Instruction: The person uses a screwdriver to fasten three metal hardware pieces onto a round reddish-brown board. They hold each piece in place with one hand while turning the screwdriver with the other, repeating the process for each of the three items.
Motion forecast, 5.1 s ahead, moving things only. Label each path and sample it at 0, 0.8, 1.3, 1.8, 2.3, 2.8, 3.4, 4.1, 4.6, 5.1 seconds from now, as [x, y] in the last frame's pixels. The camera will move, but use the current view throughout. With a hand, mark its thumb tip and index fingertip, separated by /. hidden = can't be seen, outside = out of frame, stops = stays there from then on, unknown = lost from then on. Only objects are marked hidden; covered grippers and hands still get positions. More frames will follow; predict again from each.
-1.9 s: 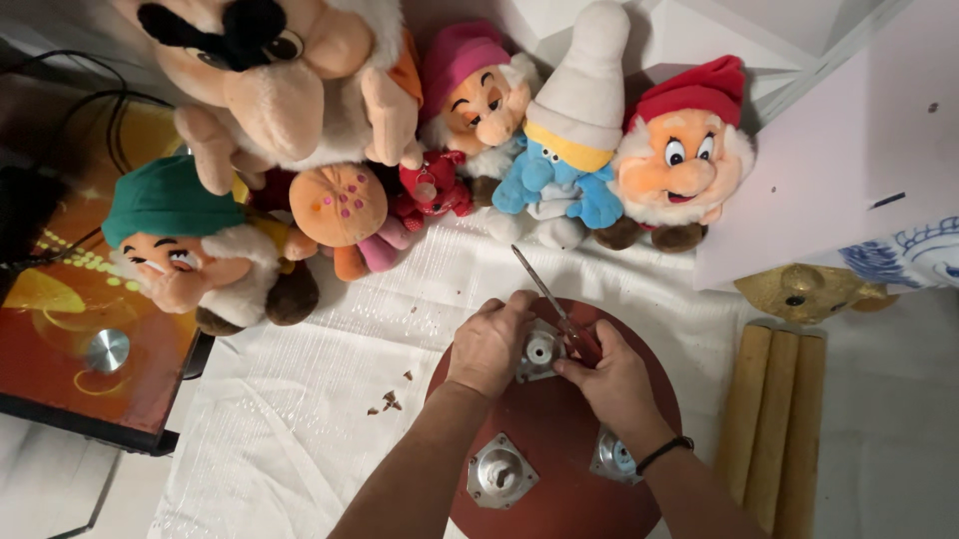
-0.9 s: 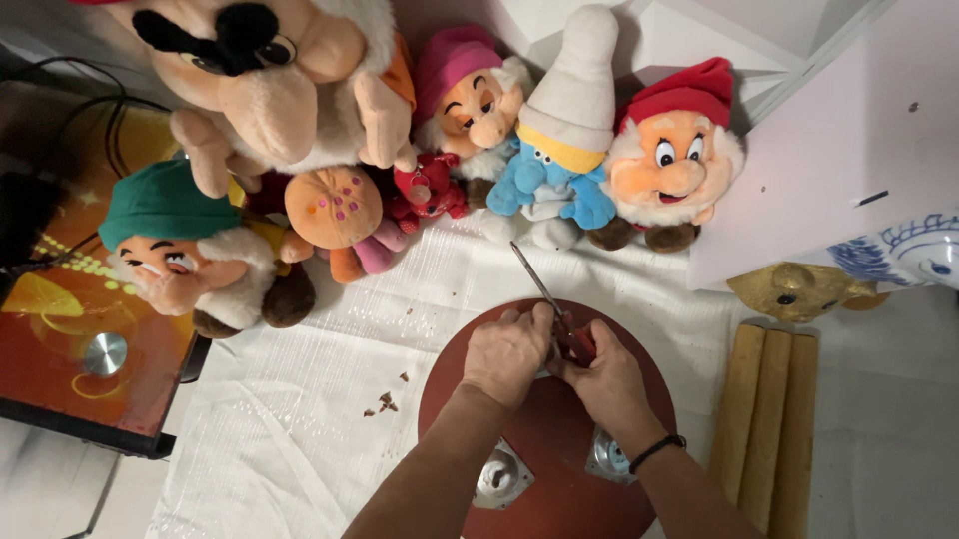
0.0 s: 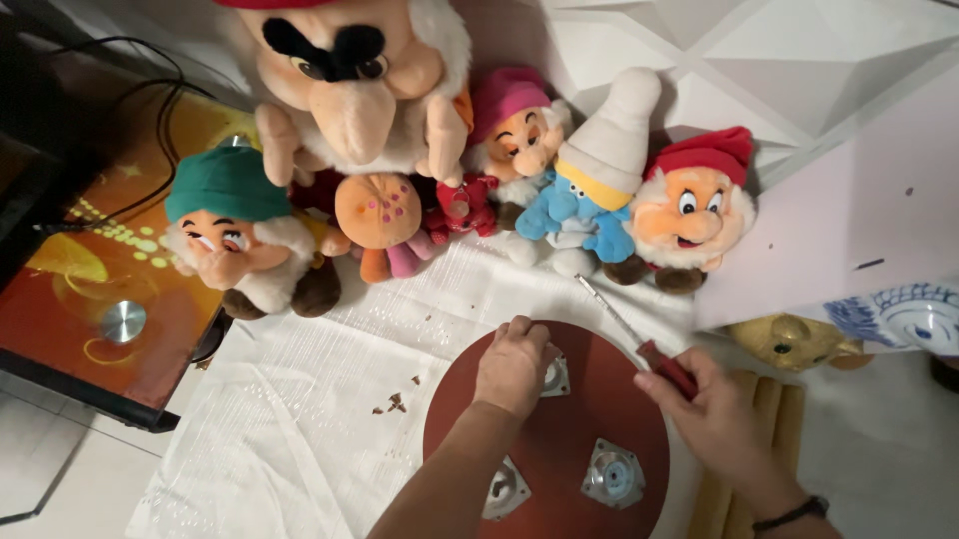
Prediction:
red-handled screwdriver: [640, 343] [627, 358] [620, 366] [617, 366] [603, 336] [592, 325] [590, 316] [596, 320] [589, 321] [560, 321]
left hand: [552, 354]/[544, 344] [533, 336]/[534, 333] [538, 344]/[539, 338] [537, 350]/[539, 333] [529, 355]/[536, 332] [528, 355]/[538, 327] [527, 355]/[537, 328] [541, 347]/[539, 334] stops
right hand: [644, 378]/[659, 379] [634, 389]/[663, 395] [625, 395]/[658, 405] [622, 394]/[629, 357] [614, 358]/[617, 326] [613, 339]/[607, 320] [602, 335]/[601, 314] [608, 339]/[605, 312] [604, 337]/[598, 321] [562, 330]/[570, 305]

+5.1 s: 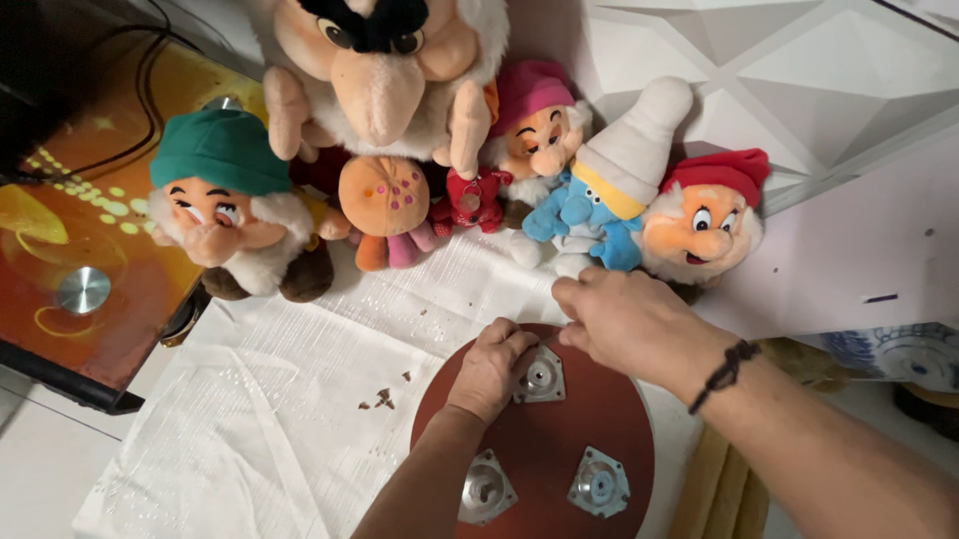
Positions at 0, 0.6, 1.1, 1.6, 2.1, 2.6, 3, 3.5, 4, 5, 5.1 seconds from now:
red-handled screwdriver: [566, 331] [560, 338] [565, 332] [566, 332] [565, 327] [560, 332] [566, 338] [572, 332] [569, 343] [549, 340] [557, 341]
left hand: [534, 352]/[535, 338] [514, 406]/[534, 386] stops
right hand: [569, 341]/[578, 316] [572, 349]/[574, 329] [576, 347]/[582, 320] [575, 329]/[594, 310] [569, 337]/[587, 313] [572, 332]/[580, 325] [578, 347]/[580, 322] [595, 342]/[601, 315] [574, 361]/[572, 313] [551, 340]/[586, 300] [581, 352]/[560, 324]

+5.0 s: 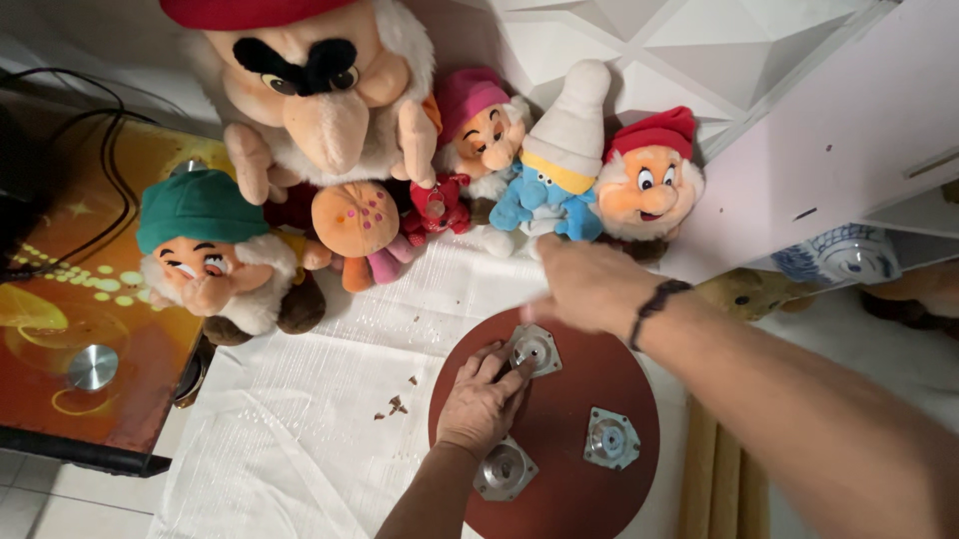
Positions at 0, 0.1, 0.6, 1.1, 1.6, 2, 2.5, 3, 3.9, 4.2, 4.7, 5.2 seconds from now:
red-handled screwdriver: [536, 313] [544, 312] [547, 309] [541, 312] [550, 309] [546, 312] [545, 317] [542, 319] [556, 313] [569, 323] [533, 315] [541, 310]
left hand: [524, 384]/[530, 365] [524, 384]/[532, 365] [523, 383]/[530, 363] [522, 382]/[530, 362] [523, 384]/[531, 363] [524, 381]/[533, 362] [522, 380]/[532, 362] [472, 377]/[481, 341] [423, 371]/[417, 364] [496, 397]/[499, 386] [513, 414]/[514, 396] [520, 411]/[519, 387]
right hand: [538, 313]/[563, 271] [566, 318]/[543, 297] [560, 330]/[541, 286] [540, 303]/[566, 255] [555, 301]/[572, 270] [544, 284]/[565, 274] [543, 306]/[563, 282] [548, 316]/[560, 299] [559, 299]/[576, 276] [594, 336]/[570, 314] [543, 314]/[540, 296] [545, 308]/[560, 297]

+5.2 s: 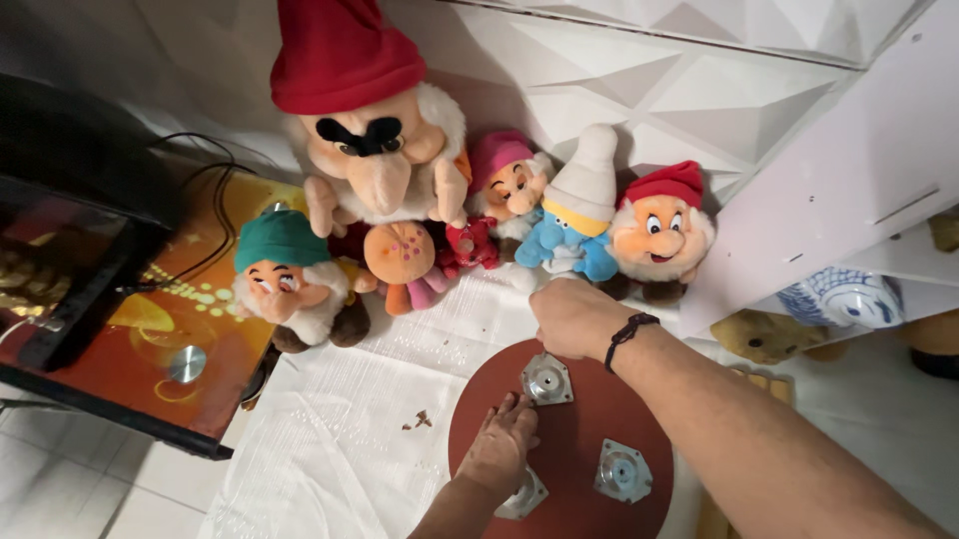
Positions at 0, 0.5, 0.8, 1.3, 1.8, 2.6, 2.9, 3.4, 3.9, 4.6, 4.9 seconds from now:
red-handled screwdriver: [542, 340] [555, 348] [557, 348] [582, 351] [612, 386] [594, 399] [587, 395] [576, 396] [572, 394] [524, 399] [528, 398]
left hand: [530, 441]/[531, 418] [531, 442]/[530, 422] [512, 445]/[527, 409] [535, 402]/[534, 397] [532, 400]/[534, 395] [532, 401]/[534, 377] [530, 401]/[533, 375] [529, 404]/[532, 376] [526, 404]/[532, 382] stops
right hand: [545, 337]/[560, 329] [564, 315]/[566, 310] [565, 326]/[572, 314] [578, 350]/[598, 340] [612, 391]/[622, 383] [599, 407]/[606, 390] [596, 405]/[598, 384] [580, 410]/[575, 391] [577, 404]/[574, 388] [557, 405]/[545, 405] [555, 389]/[546, 389]

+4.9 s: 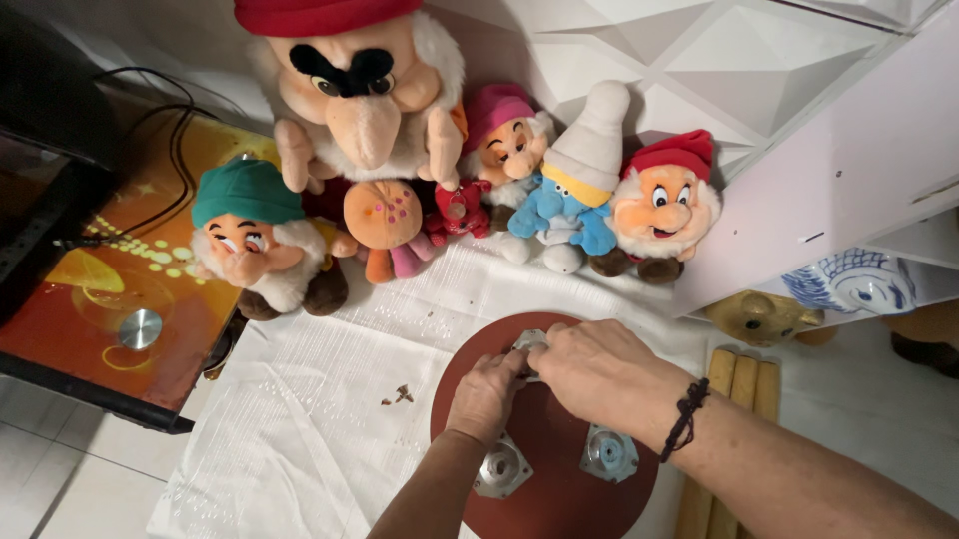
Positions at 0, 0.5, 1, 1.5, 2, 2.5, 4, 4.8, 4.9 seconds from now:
red-handled screwdriver: [533, 376] [539, 374] [528, 370] [530, 366] [556, 366] [564, 376] [546, 369] stops
left hand: [519, 380]/[522, 360] [527, 379]/[526, 367] [531, 383]/[531, 360] [540, 368]/[538, 344] [565, 380]/[561, 335] [518, 397]/[509, 349] [515, 386]/[508, 344] [406, 399]/[400, 394] [405, 399]/[398, 393]
right hand: [564, 368]/[552, 367] [570, 368]/[546, 365] [534, 362]/[543, 350] [547, 371]/[548, 335] [558, 354]/[575, 332] [565, 366]/[581, 341] [550, 367]/[556, 334] [532, 360]/[553, 334] [539, 355]/[575, 361]

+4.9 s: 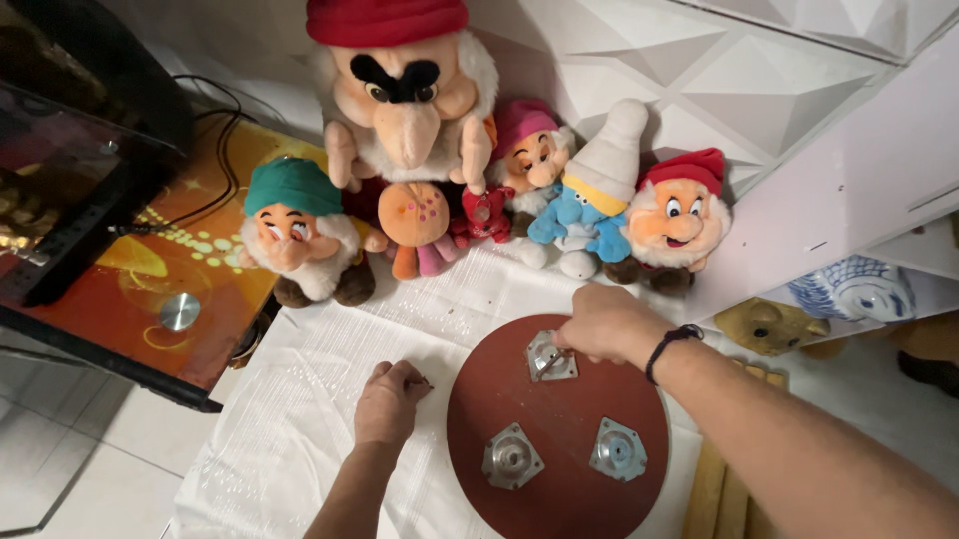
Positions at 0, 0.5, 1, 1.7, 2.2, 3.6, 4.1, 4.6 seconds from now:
red-handled screwdriver: [559, 355] [567, 357] [559, 358] [587, 385] [593, 406] [661, 370] [660, 371] [652, 368]
left hand: [426, 386]/[419, 381] [423, 386]/[415, 385] [424, 363]/[420, 355] [539, 332]/[541, 325] [535, 341]/[533, 332] [572, 366]/[570, 364] [572, 367]/[571, 364] [568, 369]/[571, 348]
right hand: [559, 342]/[592, 351] [565, 350]/[582, 333] [560, 357]/[566, 327] [597, 413]/[602, 391] [600, 417]/[607, 404] [668, 383]/[666, 378] [670, 384]/[669, 383] [659, 383]/[662, 370]

